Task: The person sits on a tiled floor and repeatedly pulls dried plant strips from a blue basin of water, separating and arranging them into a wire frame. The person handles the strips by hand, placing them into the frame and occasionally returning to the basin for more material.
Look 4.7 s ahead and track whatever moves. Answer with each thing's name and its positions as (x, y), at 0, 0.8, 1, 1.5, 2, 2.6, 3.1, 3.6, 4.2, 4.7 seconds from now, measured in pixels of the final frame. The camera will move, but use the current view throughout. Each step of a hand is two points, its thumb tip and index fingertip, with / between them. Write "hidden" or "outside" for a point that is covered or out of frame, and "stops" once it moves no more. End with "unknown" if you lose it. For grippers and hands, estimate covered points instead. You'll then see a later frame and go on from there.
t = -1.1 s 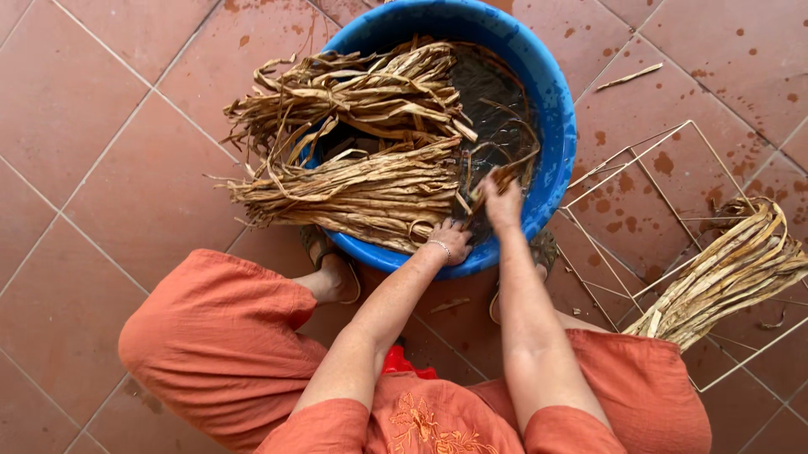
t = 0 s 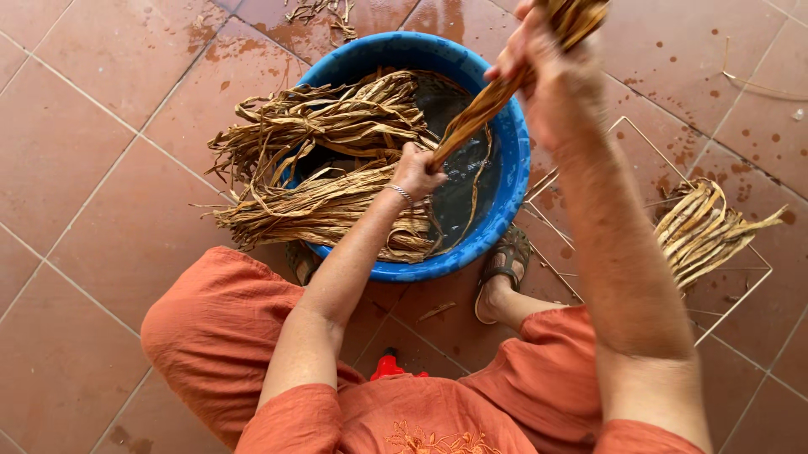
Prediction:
bunch of wet plant strips: (499, 91) (751, 159) outside (670, 262) (666, 259) (701, 268) stops
rectangular wire frame: (644, 233) (644, 233) (644, 233) (644, 233) (644, 233) (660, 235) (669, 232) stops
single brown plant strip: hidden hidden hidden hidden hidden hidden hidden (442, 219) (438, 243) (433, 228)
left hand: (446, 177)/(439, 168) (523, 94)/(527, 83) (619, 114)/(664, 58) (469, 194)/(475, 186) (414, 219)/(418, 214) (377, 215)/(379, 211) (381, 188)/(382, 181) (449, 216)/(443, 206) (451, 206)/(456, 221) (436, 208)/(444, 207)
right hand: (532, 18)/(519, 23) outside outside (564, 307)/(579, 296) (533, 300)/(550, 284) (611, 254)/(614, 261) (574, 190)/(578, 186) (459, 180)/(457, 179) (454, 188)/(441, 197) (454, 179)/(442, 183)

